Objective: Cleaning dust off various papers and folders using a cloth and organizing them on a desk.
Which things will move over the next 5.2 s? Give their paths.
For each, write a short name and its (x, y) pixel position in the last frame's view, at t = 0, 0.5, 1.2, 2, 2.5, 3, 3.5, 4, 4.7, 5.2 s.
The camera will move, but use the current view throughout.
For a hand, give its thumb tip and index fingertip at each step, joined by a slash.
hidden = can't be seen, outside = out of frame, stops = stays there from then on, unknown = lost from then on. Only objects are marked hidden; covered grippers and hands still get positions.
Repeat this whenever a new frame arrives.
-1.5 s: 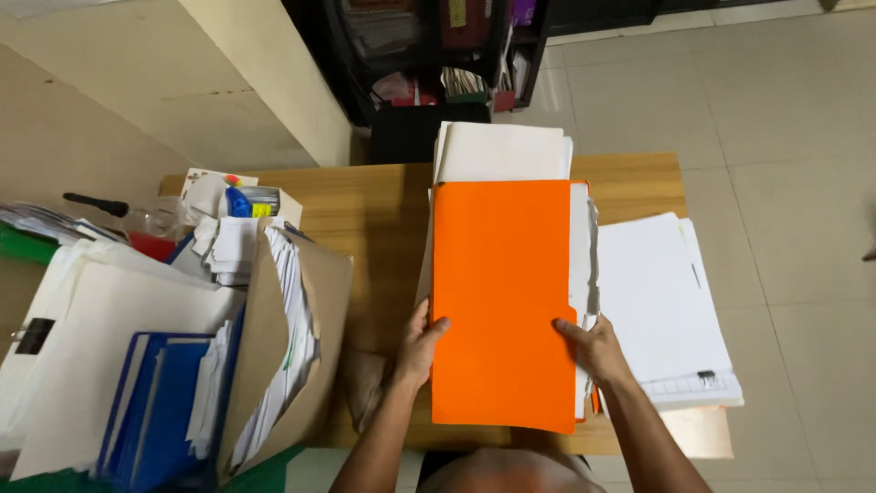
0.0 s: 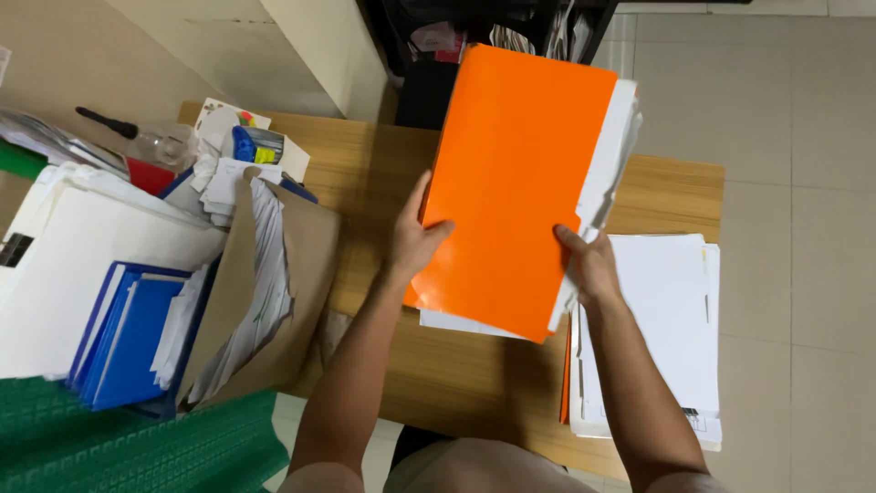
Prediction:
orange folder with papers: (517, 192) (515, 194) (476, 184) stops
green expanding folder: (18, 160) (18, 160) (18, 160) (18, 160) (18, 160) (83, 170) (71, 174) (67, 163) (81, 166) outside
left hand: (450, 224)/(427, 174) (463, 221)/(437, 193) (345, 375)/(341, 354) (130, 422)/(115, 391) outside (101, 153)/(47, 128) (90, 174)/(56, 134) (77, 159)/(33, 125) (76, 157)/(53, 127) outside
right hand: (556, 230)/(554, 218) (571, 216)/(611, 196) (408, 359)/(414, 337) (348, 374)/(343, 357) (200, 245)/(205, 237) (100, 188)/(112, 135) (98, 202)/(96, 152) (97, 184)/(109, 138) (126, 174)/(138, 150) (14, 137)/(29, 111)

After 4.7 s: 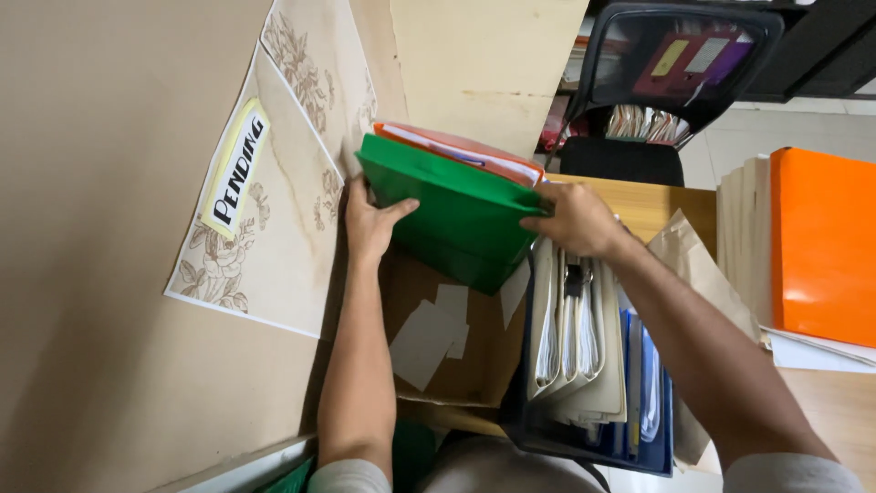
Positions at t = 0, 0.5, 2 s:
green expanding folder: (452, 212) (455, 189) outside
left hand: (417, 201)/(381, 167) (398, 175)/(343, 120) outside
right hand: (528, 223)/(531, 199) (552, 186)/(558, 159) outside

